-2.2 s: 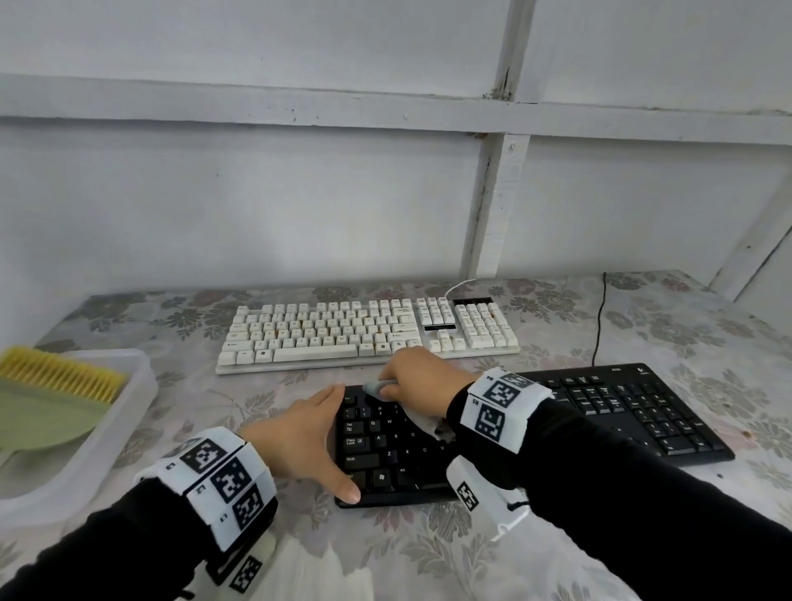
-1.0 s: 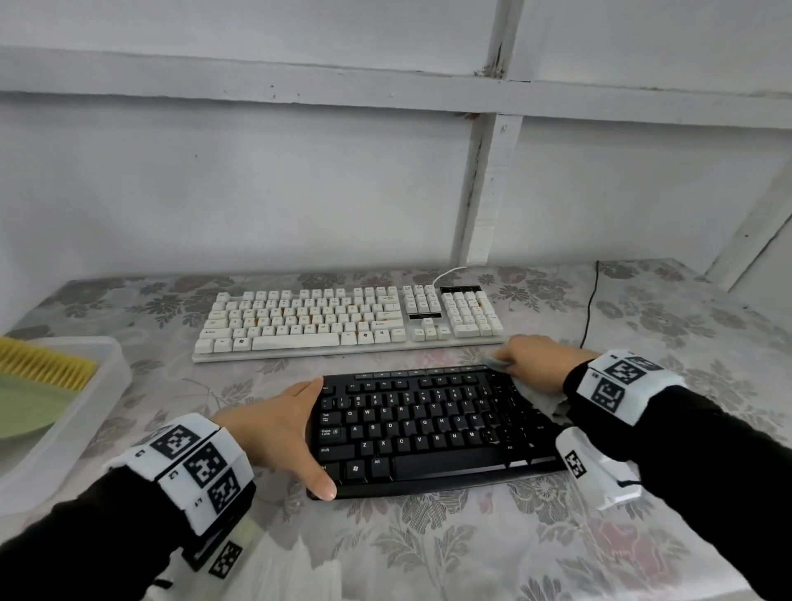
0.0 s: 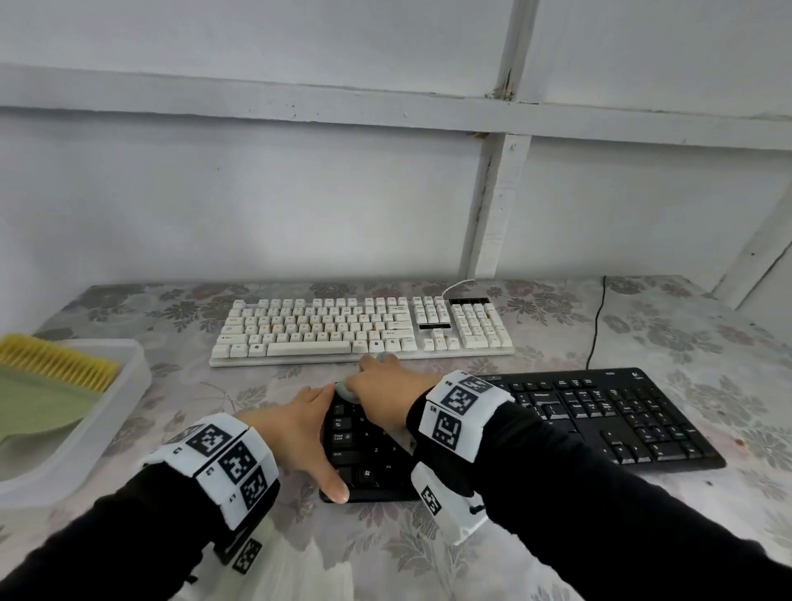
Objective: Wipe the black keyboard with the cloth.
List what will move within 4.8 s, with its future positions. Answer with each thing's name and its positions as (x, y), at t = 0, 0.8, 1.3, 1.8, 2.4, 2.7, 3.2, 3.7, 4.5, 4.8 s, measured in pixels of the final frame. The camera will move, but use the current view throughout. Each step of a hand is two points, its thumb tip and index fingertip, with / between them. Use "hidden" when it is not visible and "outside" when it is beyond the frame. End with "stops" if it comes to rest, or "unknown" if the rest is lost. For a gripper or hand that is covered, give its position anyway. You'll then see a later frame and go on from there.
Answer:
small grey cloth: (348, 393) (546, 377) (355, 391) (469, 384) (569, 377) (609, 379) (602, 379) (601, 379) (372, 373) (362, 400)
left hand: (346, 503)/(361, 395) (348, 509)/(351, 387) (353, 502)/(362, 391) (347, 504)/(353, 406) (348, 504)/(350, 405) (350, 505)/(349, 410) (352, 503)/(351, 405) (349, 497)/(357, 396) (350, 504)/(347, 376) (350, 501)/(359, 385)
right hand: (376, 401)/(362, 404) (537, 372)/(557, 365) (387, 388)/(374, 397) (462, 383)/(459, 376) (571, 372)/(561, 367) (623, 378)/(595, 371) (618, 374)/(593, 371) (613, 378)/(602, 378) (351, 417)/(345, 400) (382, 407)/(364, 398)

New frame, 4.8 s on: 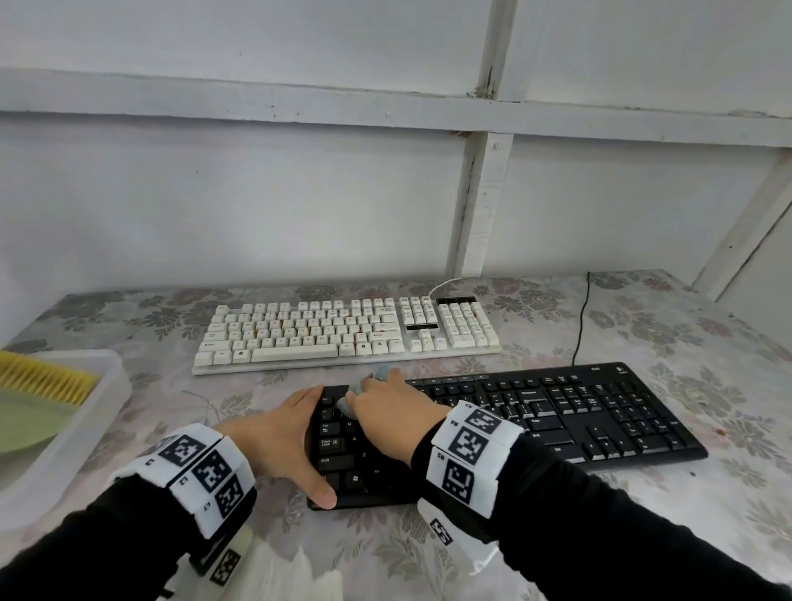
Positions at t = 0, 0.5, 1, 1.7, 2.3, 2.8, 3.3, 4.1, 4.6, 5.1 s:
small grey cloth: (349, 404) (428, 398) (336, 401) (415, 399) (320, 408) (407, 398) (498, 382) (534, 384) (563, 374) (535, 380)
left hand: (337, 510)/(346, 389) (339, 517)/(345, 390) (327, 528)/(345, 393) (335, 504)/(349, 394) (328, 526)/(339, 389) (336, 506)/(348, 396) (340, 518)/(341, 389) (346, 516)/(338, 386) stops
right hand: (369, 410)/(351, 402) (470, 395)/(439, 406) (359, 400)/(349, 414) (448, 400)/(429, 409) (331, 413)/(328, 408) (438, 399)/(422, 409) (514, 375)/(515, 385) (573, 388)/(548, 397) (599, 372)/(574, 381) (560, 382)/(535, 390)

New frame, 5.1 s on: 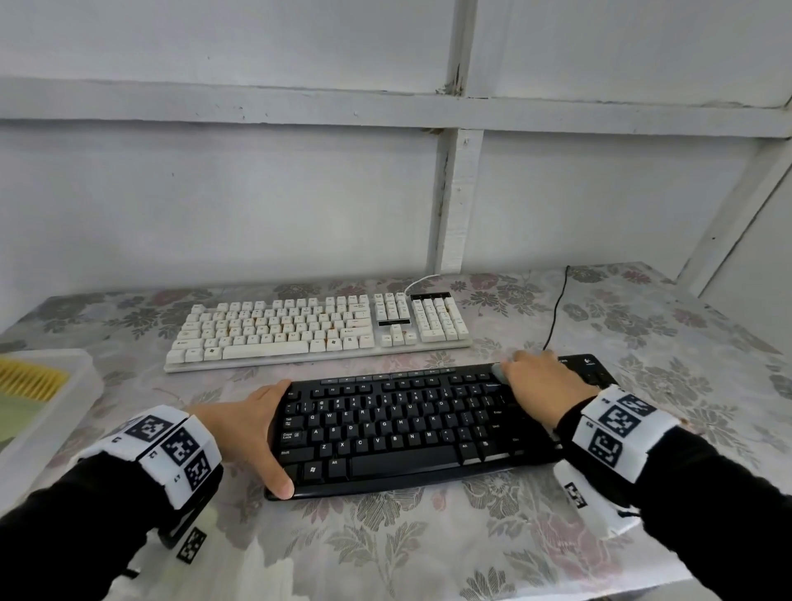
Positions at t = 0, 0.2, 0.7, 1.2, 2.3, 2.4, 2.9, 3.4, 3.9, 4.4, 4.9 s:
small grey cloth: (500, 372) (525, 368) (484, 379) (553, 367) (574, 363) (563, 371) (371, 386) (290, 413) (367, 406) (346, 425) (332, 406)
left hand: (297, 501)/(316, 386) (298, 493)/(307, 383) (296, 492)/(311, 387) (297, 500)/(303, 383) (294, 490)/(307, 387) (297, 495)/(313, 388) (297, 493)/(309, 388) (286, 500)/(307, 382) (294, 488)/(307, 383) (292, 498)/(309, 392) (281, 512)/(309, 390)
right hand: (523, 374)/(500, 382) (552, 369)/(541, 375) (514, 376)/(489, 387) (569, 361)/(569, 377) (586, 368)/(587, 370) (572, 369)/(575, 379) (394, 393)/(384, 403) (307, 422)/(301, 418) (387, 405)/(371, 408) (320, 389)/(348, 415) (346, 403)/(355, 410)

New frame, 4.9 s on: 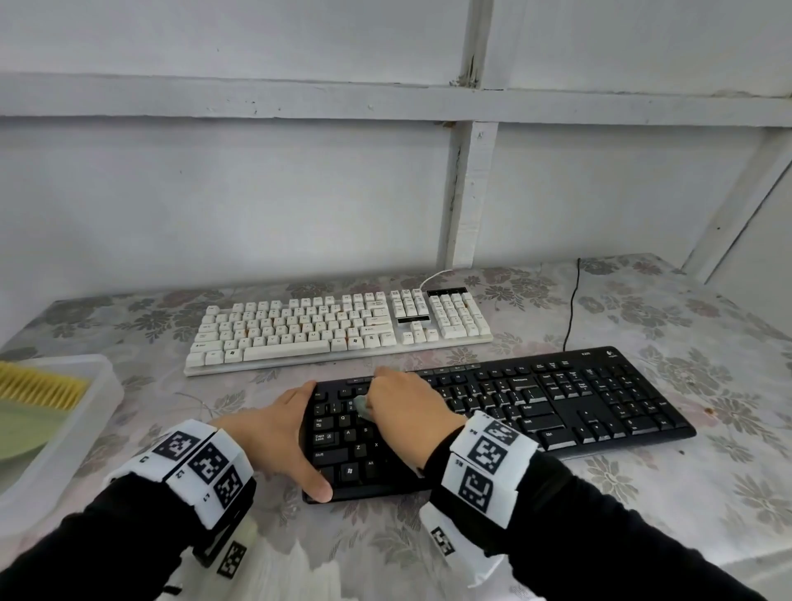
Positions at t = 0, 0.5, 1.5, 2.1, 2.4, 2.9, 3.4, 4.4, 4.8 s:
small grey cloth: (364, 406) (358, 413) (489, 407) (547, 399) (457, 416) (527, 395) (526, 397) (588, 378) (597, 380)
left hand: (325, 516)/(336, 390) (330, 503)/(335, 390) (335, 513)/(338, 390) (332, 496)/(332, 384) (340, 510)/(336, 389) (342, 507)/(330, 384) (337, 498)/(326, 381) (345, 506)/(333, 380) (344, 504)/(326, 380)
right hand: (376, 402)/(388, 410) (361, 421)/(356, 424) (462, 382)/(475, 407) (522, 376)/(543, 399) (436, 400)/(455, 419) (523, 375)/(524, 393) (519, 381)/(524, 398) (588, 362)/(604, 380) (597, 363)/(599, 379)

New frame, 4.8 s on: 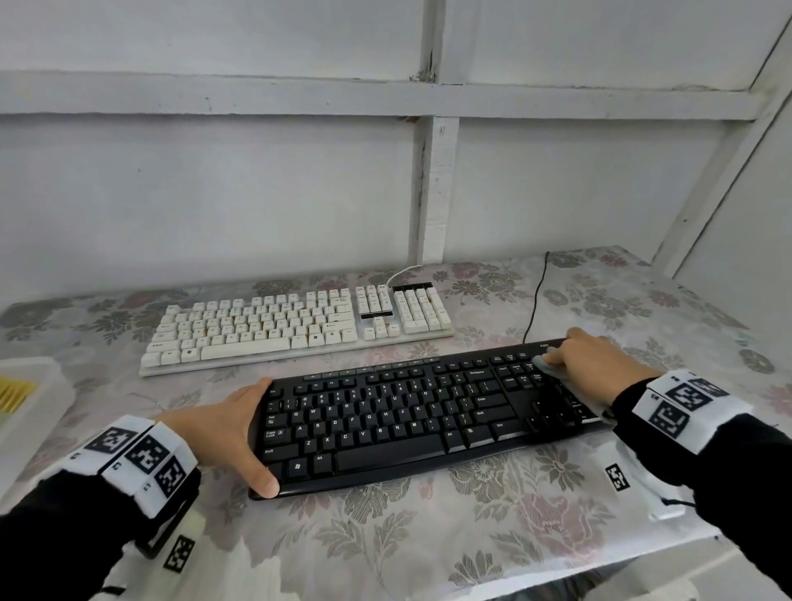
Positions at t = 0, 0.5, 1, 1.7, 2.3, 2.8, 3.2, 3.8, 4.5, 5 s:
small grey cloth: (553, 371) (611, 366) (565, 365) (417, 401) (319, 418) (297, 416) (368, 420) (319, 443) (458, 423) (465, 412)
left hand: (286, 499)/(283, 377) (283, 501)/(289, 381) (281, 499)/(291, 382) (279, 504)/(297, 384) (279, 502)/(296, 385) (270, 500)/(290, 385) (277, 498)/(298, 388) (282, 501)/(295, 387) (282, 498)/(288, 377) (282, 499)/(287, 378)
right hand: (553, 354)/(556, 370) (617, 364)/(613, 374) (561, 351)/(566, 364) (379, 379)/(401, 399) (348, 410)/(339, 429) (285, 409)/(307, 415) (367, 405)/(371, 417) (300, 423)/(315, 431) (436, 397)/(441, 403) (441, 386)/(463, 406)

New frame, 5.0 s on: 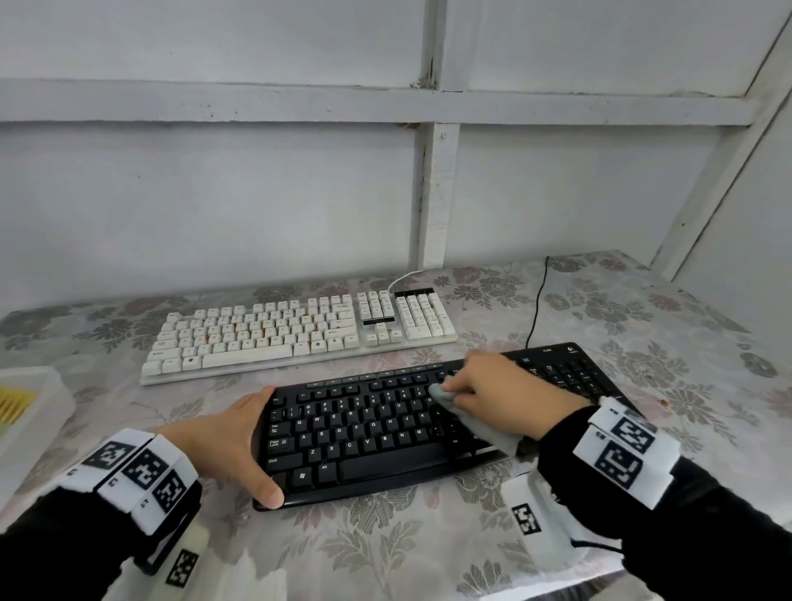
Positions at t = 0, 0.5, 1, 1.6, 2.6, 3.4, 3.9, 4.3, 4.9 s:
small grey cloth: (470, 419) (507, 394) (524, 393) (556, 383) (572, 389) (596, 375) (587, 382) (610, 370) (264, 452)
right hand: (446, 392)/(469, 413) (493, 375)/(505, 396) (533, 387)/(539, 380) (569, 380)/(581, 389) (556, 372)/(560, 381) (594, 366)/(614, 378) (576, 370)/(601, 391) (594, 361)/(607, 382) (280, 449)/(281, 437)

